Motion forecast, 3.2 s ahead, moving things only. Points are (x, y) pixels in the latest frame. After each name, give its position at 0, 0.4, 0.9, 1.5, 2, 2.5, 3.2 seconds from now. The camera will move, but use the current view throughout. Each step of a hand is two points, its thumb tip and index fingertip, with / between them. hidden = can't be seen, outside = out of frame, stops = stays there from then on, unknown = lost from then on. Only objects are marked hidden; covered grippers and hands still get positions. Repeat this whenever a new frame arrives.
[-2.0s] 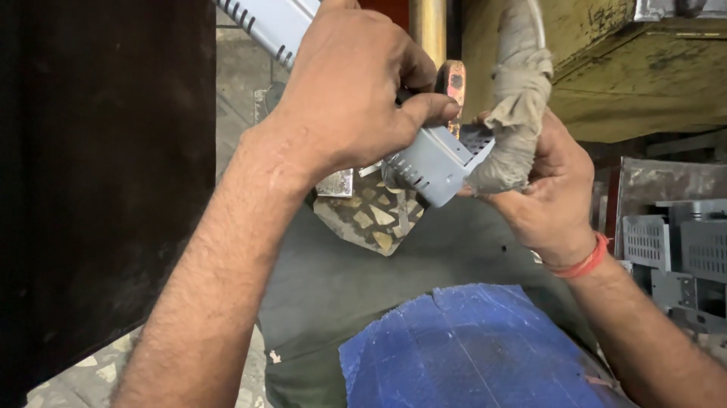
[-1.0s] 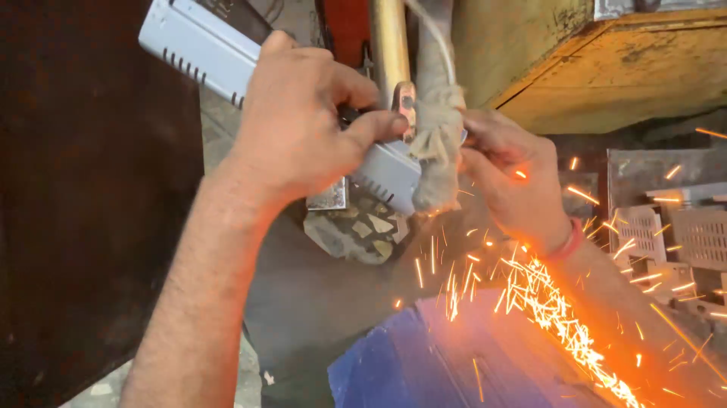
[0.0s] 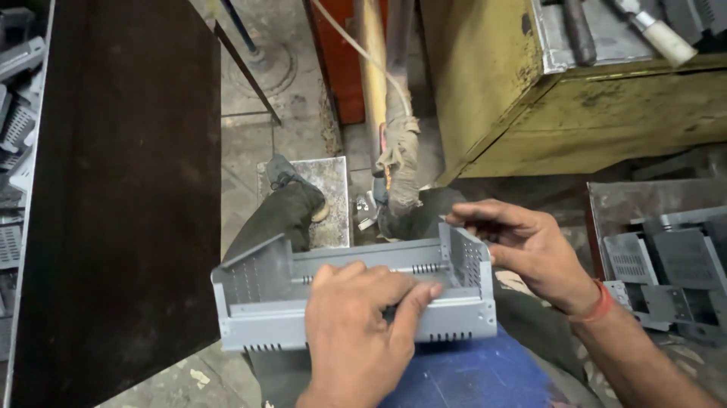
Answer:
gray vented metal chassis: (354, 292) (400, 302) (386, 324) (411, 328) (419, 314) (419, 318) (416, 310)
small dark-handled hammer: (578, 28) (578, 28) (578, 28) (573, 24) (622, 174) (626, 121) (610, 78)
left hand: (433, 289)/(420, 300) (454, 325)/(443, 328) (415, 362)/(399, 363) (486, 365)/(457, 365) (496, 338)/(470, 345) (497, 343)/(473, 347) (494, 336)/(466, 343)
right hand: (482, 258)/(463, 210) (521, 301)/(498, 229) (551, 199)/(536, 161) (566, 36)/(589, 20) (622, 206)/(595, 178) (629, 162)/(590, 134) (629, 109)/(612, 92)

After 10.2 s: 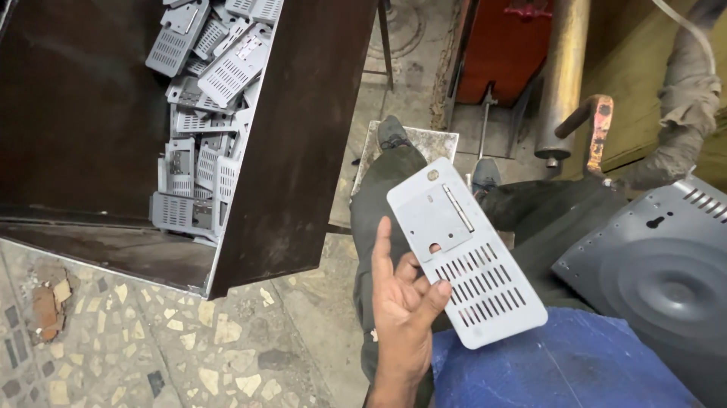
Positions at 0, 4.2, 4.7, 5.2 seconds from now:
gray metal chassis with circular embossing: hidden hidden (626, 126) (618, 152)
vented metal end panel with hinged flap: (466, 252) (427, 266) (474, 226) (518, 215)
left hand: (450, 283)/(385, 224) (411, 272)/(464, 222) (436, 189)/(470, 195) (481, 179)/(488, 169)

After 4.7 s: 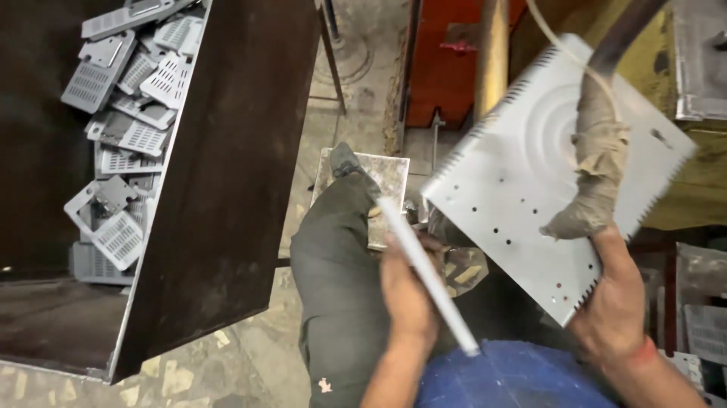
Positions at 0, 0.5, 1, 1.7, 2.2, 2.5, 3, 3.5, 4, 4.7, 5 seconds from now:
gray metal chassis with circular embossing: (562, 176) (557, 201) (594, 160) (610, 147) (601, 139) (566, 150) (615, 145) (633, 159) (608, 152) (523, 135) (512, 137)
vented metal end panel with hinged flap: (427, 275) (471, 262) (484, 211) (502, 171) (491, 186) (511, 257) hidden hidden hidden hidden hidden
left hand: (388, 239)/(423, 242) (431, 228)/(442, 213) (530, 258)/(451, 166) (546, 223)/(464, 133) (521, 217)/(440, 130) (450, 231)/(463, 178) (497, 232)/(518, 185) (500, 241)/(524, 201) (468, 229)/(489, 177) (409, 209)/(413, 160) (401, 201)/(394, 170)
right hand: (601, 226)/(569, 209) (573, 251)/(555, 236) (592, 223)/(567, 213) (620, 185)/(590, 169) (627, 176)/(606, 160) (662, 160)/(626, 153) (686, 135)/(657, 118) (687, 144)/(653, 120) (678, 162)/(629, 139) (608, 157)/(585, 153) (597, 155)/(571, 139)

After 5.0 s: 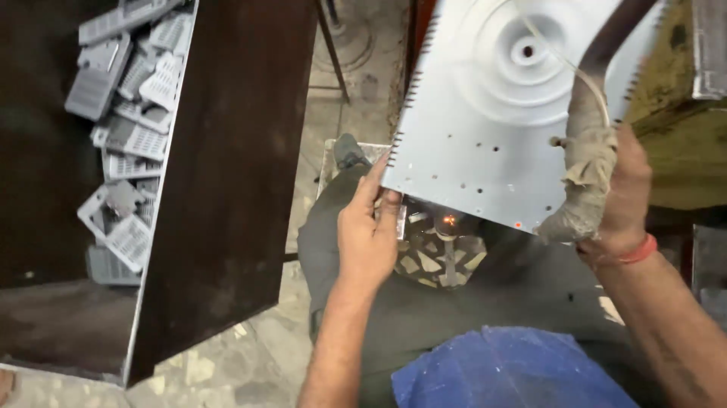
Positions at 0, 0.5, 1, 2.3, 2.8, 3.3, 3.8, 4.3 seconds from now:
gray metal chassis with circular embossing: (517, 108) (531, 147) (574, 195) (627, 195) (601, 250) (494, 314) (428, 167) (423, 136)
vented metal end panel with hinged flap: hidden (509, 245) (486, 211) (514, 210) (477, 277) (593, 316) (543, 227) (531, 200)
left hand: (397, 187)/(388, 153) (509, 215)/(492, 158) (532, 227)/(499, 148) (524, 226)/(523, 163) (400, 239)/(396, 193) (466, 318)/(442, 322) (510, 189)/(479, 174) (507, 158)/(476, 137)
right hand: (614, 122)/(583, 105) (567, 203)/(555, 181) (557, 236)/(557, 147) (625, 241)/(593, 177) (617, 316)/(600, 252) (674, 320)/outside (537, 257)/(553, 185) (527, 209)/(546, 169)

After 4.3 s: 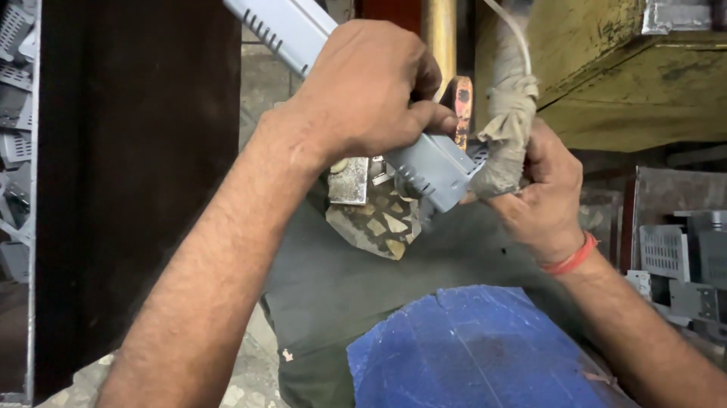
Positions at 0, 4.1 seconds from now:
left hand: (448, 119)/(415, 96) outside
right hand: (472, 175)/(490, 130) (446, 213)/(435, 187)

